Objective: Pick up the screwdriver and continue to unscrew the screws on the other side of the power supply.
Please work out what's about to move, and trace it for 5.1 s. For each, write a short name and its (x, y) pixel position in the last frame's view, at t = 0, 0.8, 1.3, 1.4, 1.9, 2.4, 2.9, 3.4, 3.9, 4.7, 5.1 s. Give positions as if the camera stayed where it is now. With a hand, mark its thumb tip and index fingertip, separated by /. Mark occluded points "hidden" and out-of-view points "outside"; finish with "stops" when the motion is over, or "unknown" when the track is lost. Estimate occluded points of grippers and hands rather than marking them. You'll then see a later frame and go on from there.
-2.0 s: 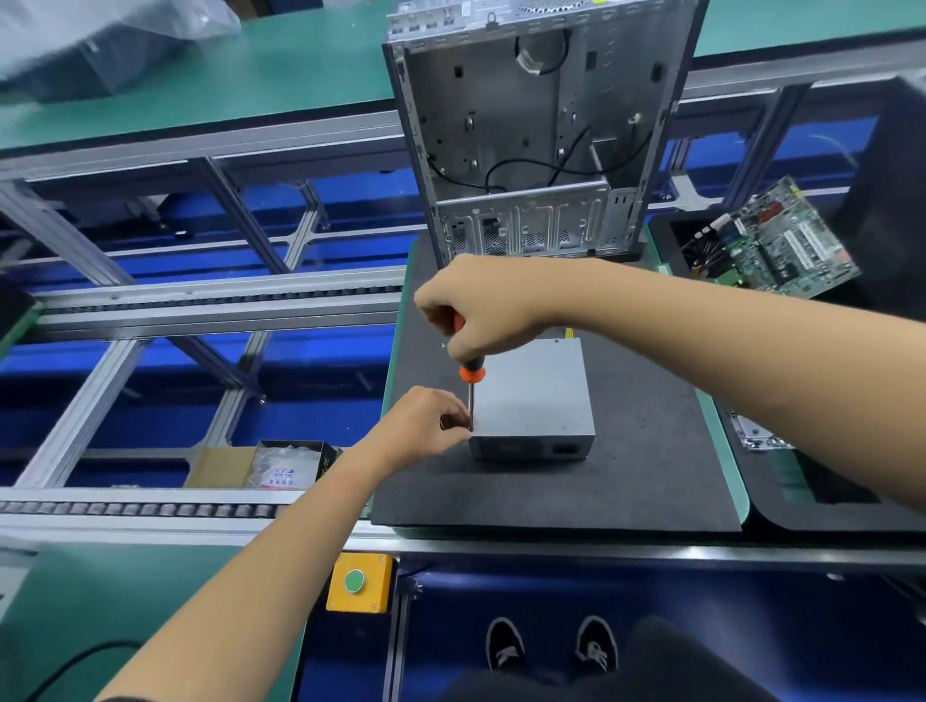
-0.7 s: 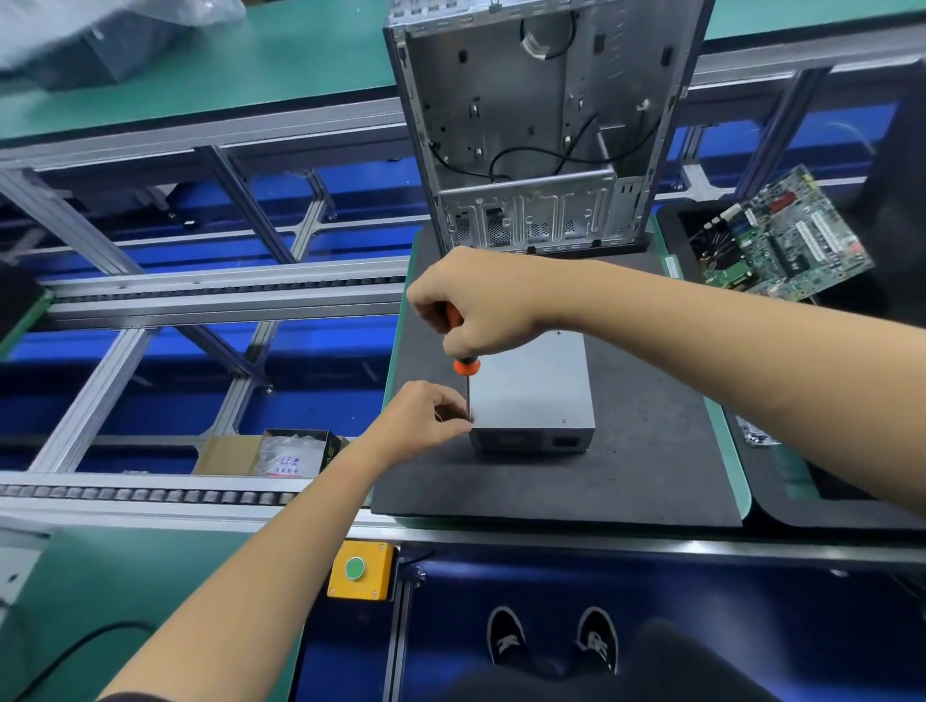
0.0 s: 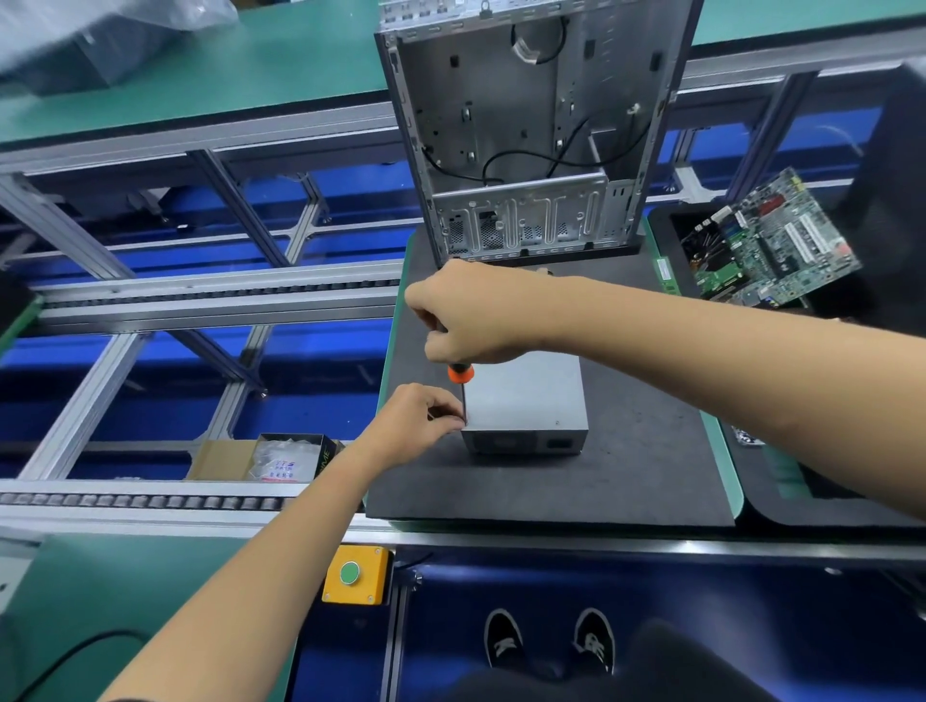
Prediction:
orange and black screwdriver: (460, 373) (452, 382) (459, 372) (454, 378) (449, 378) (438, 378) (442, 373) (452, 376) (448, 373) (454, 372) (456, 367)
right hand: (437, 335)/(448, 327) (423, 360)/(435, 344) (415, 331)/(453, 328) (410, 338)/(435, 334) (408, 347)/(425, 335) (431, 358)/(412, 352) (444, 355)/(421, 351) (404, 344)/(457, 329) (433, 347)/(427, 339) (434, 347)/(435, 337) (451, 357)/(442, 345)

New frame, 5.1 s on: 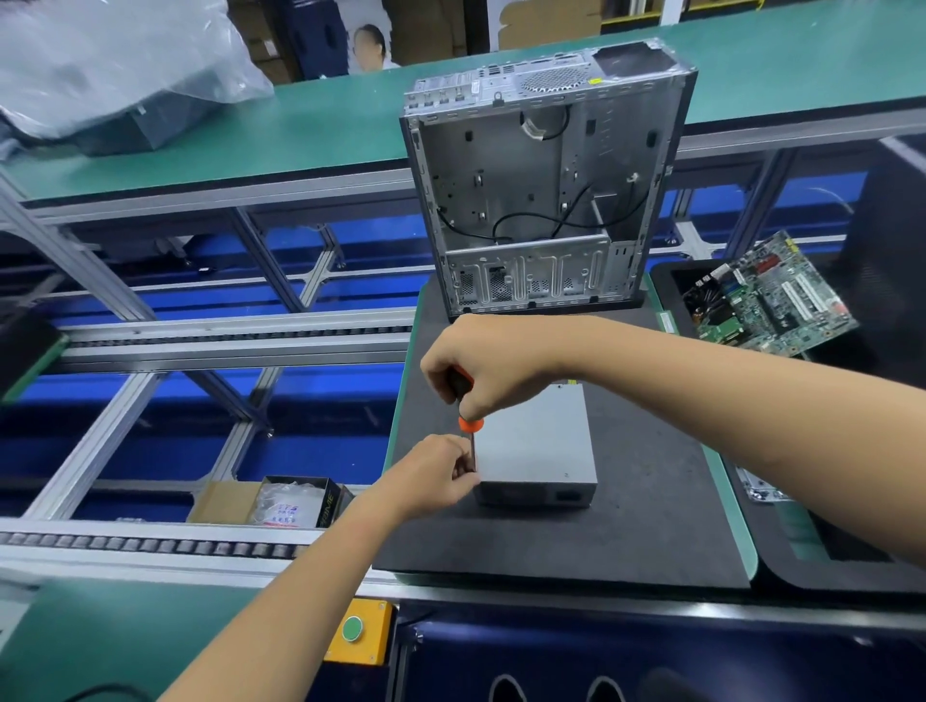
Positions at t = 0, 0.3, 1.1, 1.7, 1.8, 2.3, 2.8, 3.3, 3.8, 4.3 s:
orange and black screwdriver: (469, 421) (473, 398) (472, 343) (463, 351) (464, 347) (470, 336) (486, 306) (506, 324) stops
left hand: (479, 471)/(468, 473) (471, 472)/(470, 476) (436, 422)/(435, 415) (430, 394)/(435, 393) (431, 392)/(434, 390) (425, 388)/(435, 384) (466, 363)/(473, 357) (489, 379)/(497, 381) stops
right hand: (464, 411)/(456, 399) (465, 378)/(458, 372) (473, 341)/(492, 316) (462, 346)/(475, 334) (464, 341)/(477, 331) (468, 333)/(482, 322) (483, 282)/(494, 287) (495, 296)/(512, 300) stops

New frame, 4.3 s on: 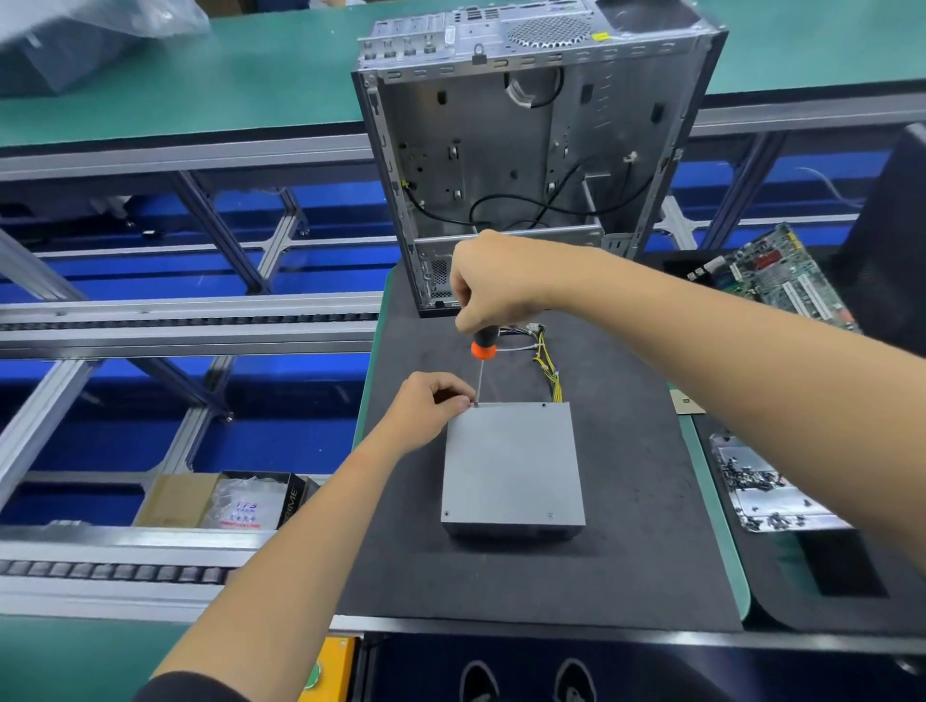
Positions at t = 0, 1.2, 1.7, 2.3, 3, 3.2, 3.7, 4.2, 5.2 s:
left hand: (464, 398)/(477, 399) (464, 407)/(470, 408) (456, 417)/(470, 412) (463, 401)/(476, 401) (464, 399)/(480, 395) (463, 400)/(480, 401) (472, 400)/(480, 400) (471, 400)/(479, 400) (464, 399)/(478, 403)

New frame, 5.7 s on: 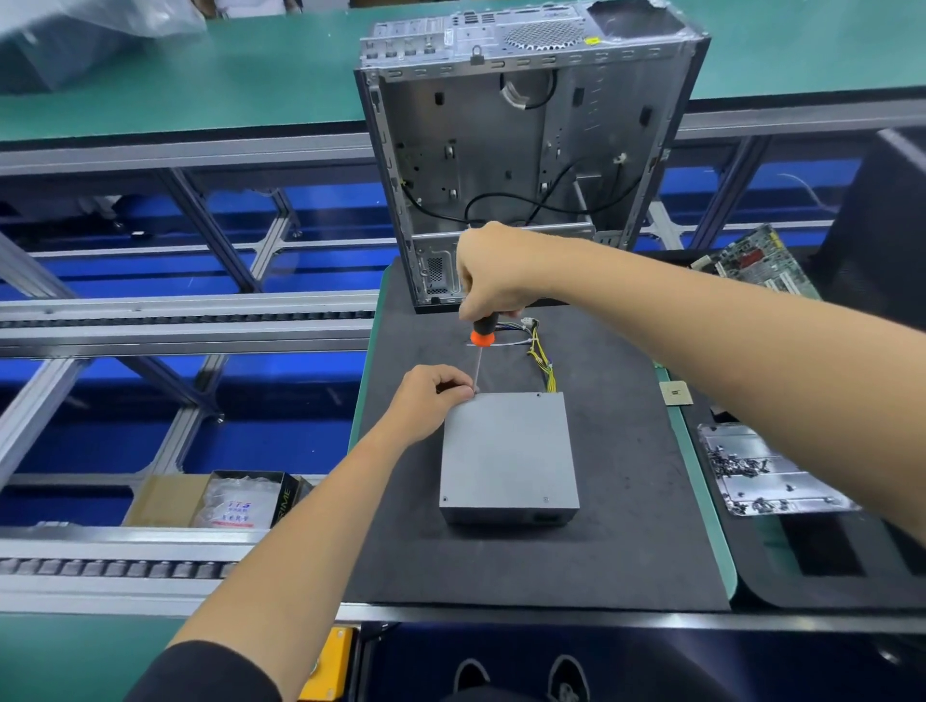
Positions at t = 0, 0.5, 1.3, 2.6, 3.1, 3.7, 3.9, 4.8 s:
orange and black screwdriver: (482, 337) (476, 345) (470, 344) (455, 340) (457, 343) (470, 345) stops
right hand: (477, 305)/(493, 304) (458, 294)/(482, 312) (460, 323)/(460, 317) (438, 322)/(430, 309) (447, 312)/(443, 310) (434, 284)/(473, 293) (458, 320)/(443, 308) (463, 321)/(441, 309)

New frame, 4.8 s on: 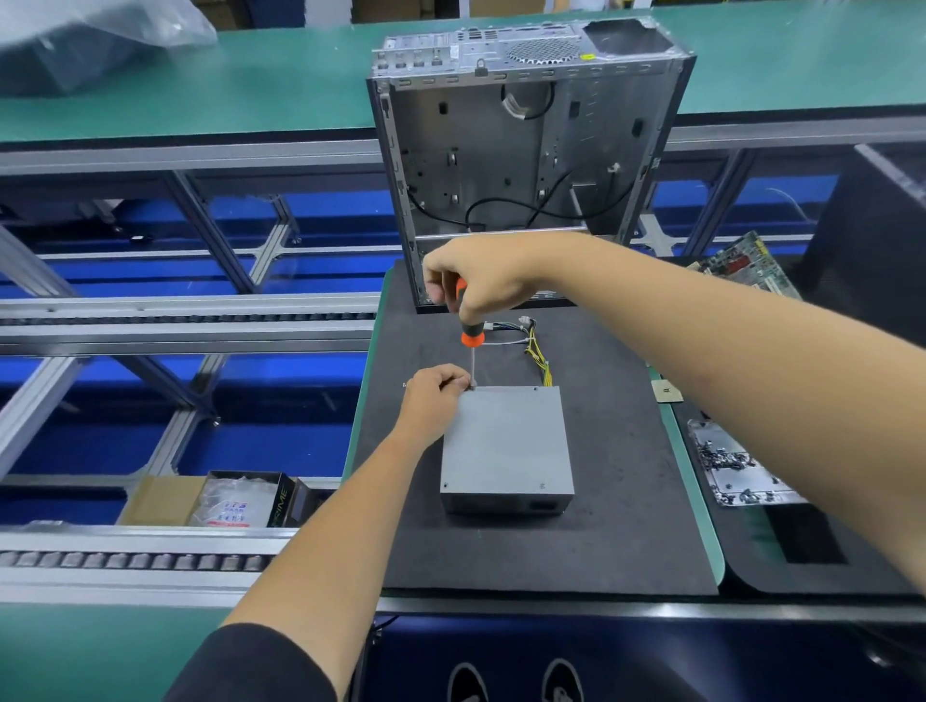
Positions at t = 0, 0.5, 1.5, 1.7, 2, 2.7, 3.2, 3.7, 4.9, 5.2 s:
orange and black screwdriver: (472, 336) (469, 332) (476, 335) (474, 334) (473, 337) (472, 335) (472, 337) (507, 316) (486, 330) (483, 332)
right hand: (466, 311)/(445, 300) (451, 305)/(450, 297) (463, 286)/(475, 293) (482, 306)/(452, 311) (453, 292)/(465, 287) (435, 300)/(465, 291) (446, 289)/(459, 290) (493, 280)/(499, 280) (472, 295)/(479, 290) (471, 296)/(480, 292)

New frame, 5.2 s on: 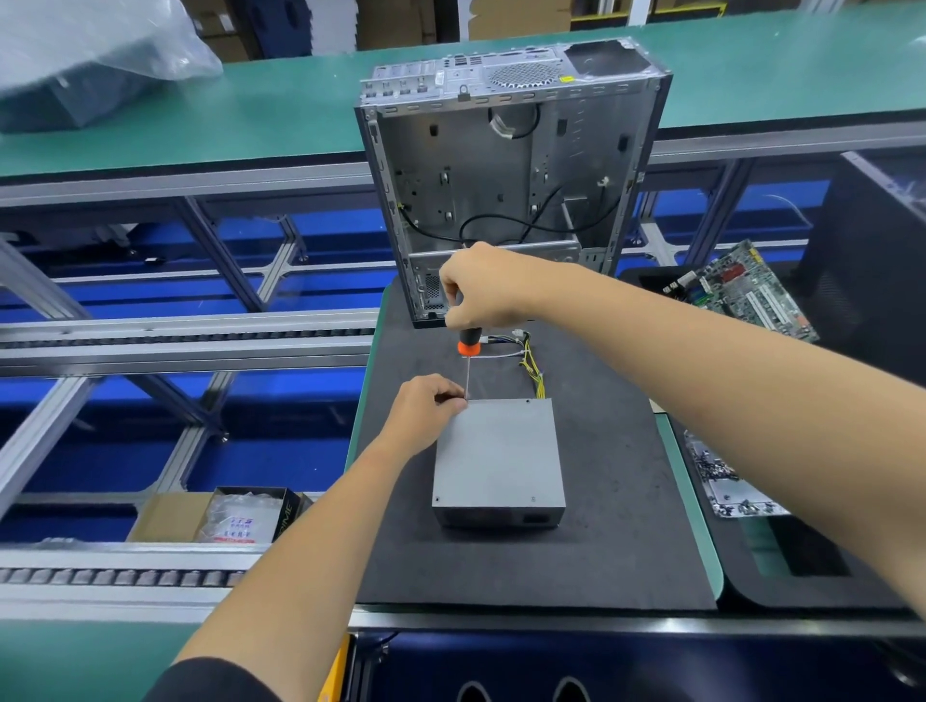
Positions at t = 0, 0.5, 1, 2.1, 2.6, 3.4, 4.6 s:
right hand: (456, 312)/(466, 308) (460, 328)/(456, 330) (463, 299)/(480, 308) (434, 314)/(462, 313) (463, 330)/(430, 332) (453, 325)/(433, 312) (440, 281)/(478, 285)

